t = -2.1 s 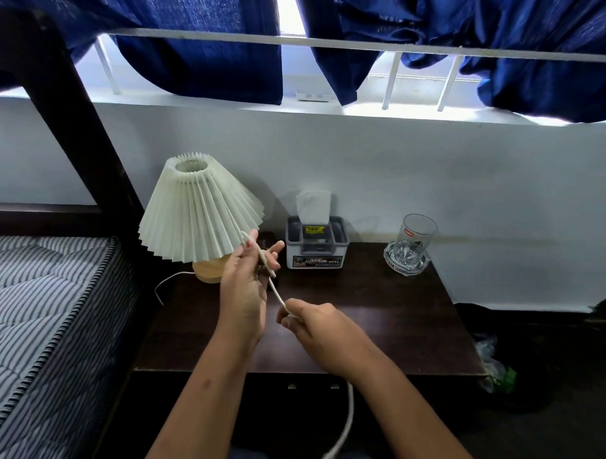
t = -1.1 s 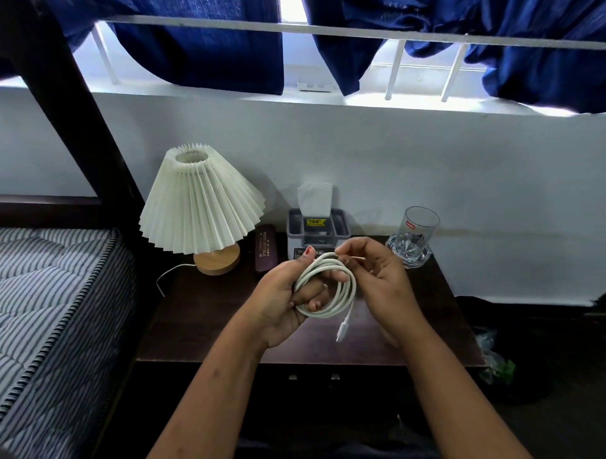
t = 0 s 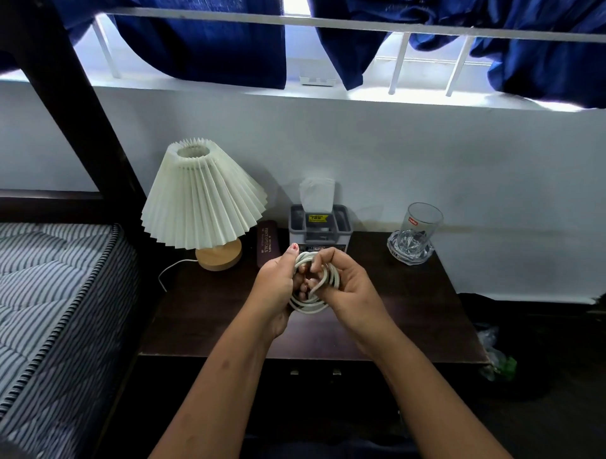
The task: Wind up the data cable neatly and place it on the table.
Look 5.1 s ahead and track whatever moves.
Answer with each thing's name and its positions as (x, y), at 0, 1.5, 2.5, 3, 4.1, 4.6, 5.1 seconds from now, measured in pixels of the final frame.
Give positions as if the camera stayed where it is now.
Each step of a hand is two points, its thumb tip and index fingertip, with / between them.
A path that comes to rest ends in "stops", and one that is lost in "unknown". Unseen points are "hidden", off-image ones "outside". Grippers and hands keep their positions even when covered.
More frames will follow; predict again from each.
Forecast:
white data cable: (314, 282) (336, 291) (325, 275) (333, 272) (316, 269) (306, 269) (326, 264)
left hand: (296, 243)/(313, 265) (335, 251)/(337, 281) (310, 247)/(324, 260) (311, 251)/(323, 268) (306, 245)/(313, 257) (281, 236)/(300, 251) (304, 243)/(323, 252)
right hand: (304, 287)/(310, 273) (368, 259)/(351, 271) (316, 276)/(310, 280) (338, 263)/(333, 261) (333, 274)/(337, 261) (320, 270)/(316, 251) (345, 248)/(338, 249)

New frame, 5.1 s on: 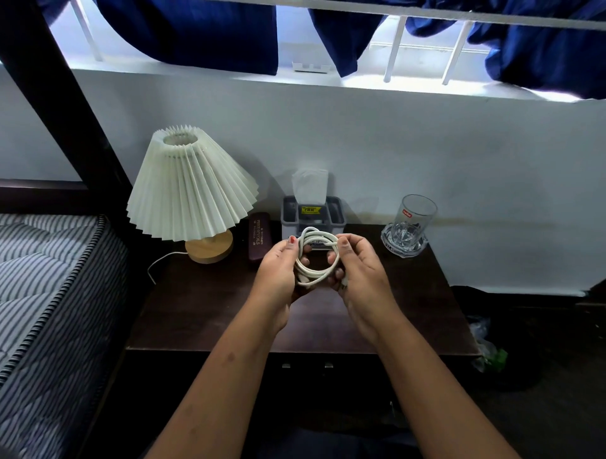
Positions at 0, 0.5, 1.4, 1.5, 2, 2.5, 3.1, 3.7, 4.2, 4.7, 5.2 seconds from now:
white data cable: (317, 256) (327, 254) (328, 260) (325, 262) (318, 270) (318, 270) (323, 268) (318, 266) (329, 265) (338, 263) (367, 241)
left hand: (295, 235)/(314, 244) (313, 237)/(328, 239) (305, 247)/(319, 254) (302, 248)/(318, 255) (300, 243)/(312, 247) (299, 249)/(311, 249) (310, 244)/(323, 245) (299, 241)/(309, 239) (321, 258)/(329, 239) (331, 255)/(327, 236) (360, 250)/(357, 245)
right hand: (337, 240)/(330, 241) (349, 240)/(346, 244) (334, 261)/(327, 249) (329, 263)/(322, 248) (316, 269)/(319, 259) (316, 263)/(317, 253) (330, 272)/(325, 266) (312, 270)/(324, 244) (325, 265)/(331, 261) (348, 261)/(362, 260) (371, 242)/(376, 247)

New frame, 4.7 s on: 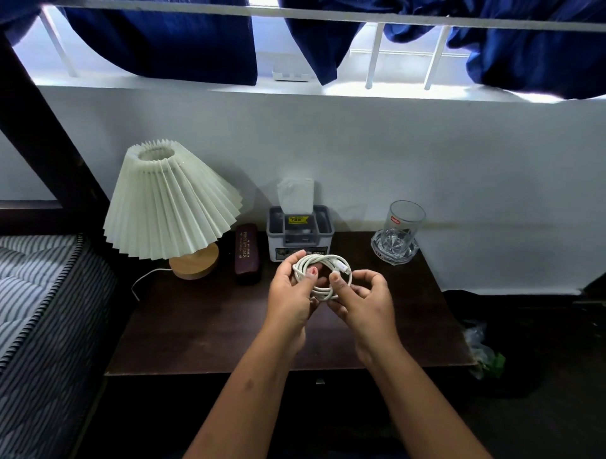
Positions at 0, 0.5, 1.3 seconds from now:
white data cable: (323, 276) (355, 249) (349, 242)
left hand: (315, 268)/(310, 248) (349, 259)/(345, 254) (342, 267)/(343, 247)
right hand: (333, 274)/(347, 272) (359, 250)/(364, 255) (351, 264)/(361, 241)

